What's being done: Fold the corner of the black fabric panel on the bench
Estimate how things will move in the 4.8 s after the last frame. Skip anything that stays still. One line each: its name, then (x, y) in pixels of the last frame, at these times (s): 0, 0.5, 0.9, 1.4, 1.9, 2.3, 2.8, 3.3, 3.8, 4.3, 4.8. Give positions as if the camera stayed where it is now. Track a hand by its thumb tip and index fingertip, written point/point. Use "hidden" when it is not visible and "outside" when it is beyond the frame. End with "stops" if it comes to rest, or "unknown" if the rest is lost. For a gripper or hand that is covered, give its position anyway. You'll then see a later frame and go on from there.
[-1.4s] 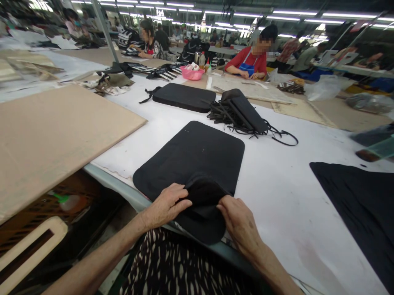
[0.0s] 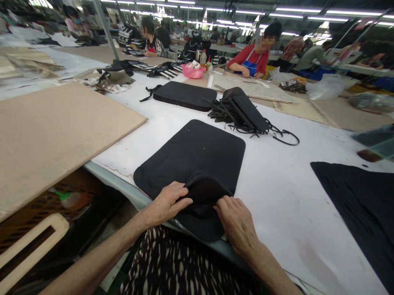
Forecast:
left hand: (192, 201)/(182, 205) (190, 202)/(187, 205) (190, 193)/(178, 203) (191, 196)/(180, 205) (191, 197)/(181, 205) (191, 196)/(182, 205) (191, 197)/(182, 205) (192, 200)/(184, 205) (190, 197)/(183, 205) (189, 193)/(180, 203) (189, 194)/(179, 204)
right hand: (218, 205)/(219, 213) (226, 203)/(224, 205) (220, 223)/(220, 218) (220, 210)/(221, 217) (219, 206)/(222, 214) (228, 209)/(219, 199) (217, 204)/(215, 212) (220, 206)/(209, 208) (225, 214)/(217, 197) (223, 219)/(221, 206) (223, 212)/(216, 213)

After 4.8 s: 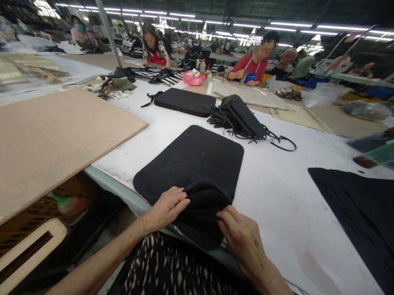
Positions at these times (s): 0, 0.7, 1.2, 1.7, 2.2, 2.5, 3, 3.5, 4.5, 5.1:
left hand: (189, 199)/(179, 209) (188, 209)/(196, 207) (188, 205)/(195, 207) (189, 208)/(194, 210) (191, 205)/(188, 211) (190, 200)/(181, 210) (190, 204)/(181, 213) (192, 209)/(181, 214) (190, 201)/(180, 211) (190, 203)/(180, 211)
right hand: (222, 218)/(216, 219) (208, 184)/(210, 187) (219, 231)/(219, 229) (219, 213)/(220, 223) (227, 213)/(227, 214) (218, 229)/(219, 228) (221, 213)/(221, 222) (220, 207)/(221, 210) (219, 220)/(221, 230) (228, 212)/(231, 214)

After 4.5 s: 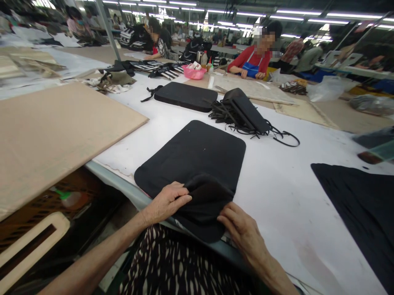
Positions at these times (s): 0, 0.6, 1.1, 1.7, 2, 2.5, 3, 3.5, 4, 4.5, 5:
left hand: (191, 196)/(181, 206) (191, 198)/(181, 205) (189, 191)/(176, 200) (191, 195)/(179, 204) (190, 195)/(181, 205) (193, 210)/(183, 205) (191, 195)/(180, 204) (191, 193)/(177, 202) (195, 208)/(183, 206) (190, 191)/(177, 201) (191, 194)/(178, 203)
right hand: (220, 214)/(222, 224) (230, 206)/(232, 209) (219, 220)/(220, 225) (215, 212)/(219, 218) (216, 204)/(218, 212) (214, 201)/(219, 209) (220, 215)/(230, 192) (218, 215)/(219, 220) (219, 197)/(223, 208) (219, 224)/(219, 218) (220, 210)/(220, 218)

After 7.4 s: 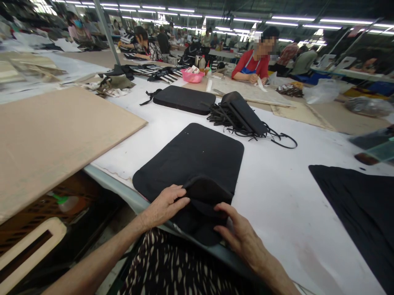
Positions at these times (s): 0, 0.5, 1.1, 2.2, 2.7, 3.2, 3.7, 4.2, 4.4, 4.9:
left hand: (189, 198)/(179, 207) (189, 196)/(178, 206) (189, 197)/(178, 206) (186, 208)/(194, 210) (187, 204)/(193, 211) (187, 204)/(194, 208) (188, 205)/(194, 208) (187, 204)/(193, 208) (191, 216)/(193, 209) (189, 202)/(186, 209)
right hand: (222, 227)/(218, 207) (228, 224)/(210, 211) (217, 209)/(216, 216) (204, 181)/(210, 188) unknown

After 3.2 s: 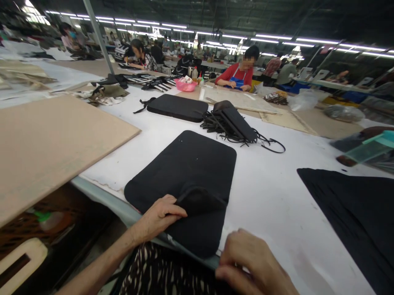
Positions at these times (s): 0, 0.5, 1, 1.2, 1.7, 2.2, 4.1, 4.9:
left hand: (181, 214)/(188, 219) (182, 215)/(188, 218) (181, 215)/(188, 219) (185, 227)/(188, 220) (183, 212)/(180, 219) (183, 208)/(174, 219) (184, 213)/(171, 219) (185, 212)/(175, 221)
right hand: (219, 257)/(226, 264) (210, 240)/(209, 234) (210, 223)/(212, 233) (210, 218)/(211, 228) (214, 239)/(222, 208) (216, 234)/(210, 234) (213, 215)/(213, 220) (210, 204)/(214, 211)

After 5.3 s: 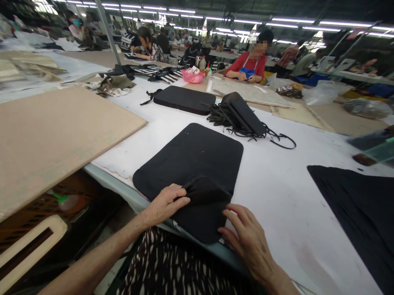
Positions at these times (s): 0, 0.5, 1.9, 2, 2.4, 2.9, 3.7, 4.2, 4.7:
right hand: (224, 225)/(222, 213) (218, 215)/(217, 222) (218, 219)/(219, 226) (218, 216)/(219, 225) (219, 208)/(219, 217) (217, 215)/(213, 217) (218, 208)/(206, 208) (226, 221)/(214, 210) (225, 224)/(214, 219)

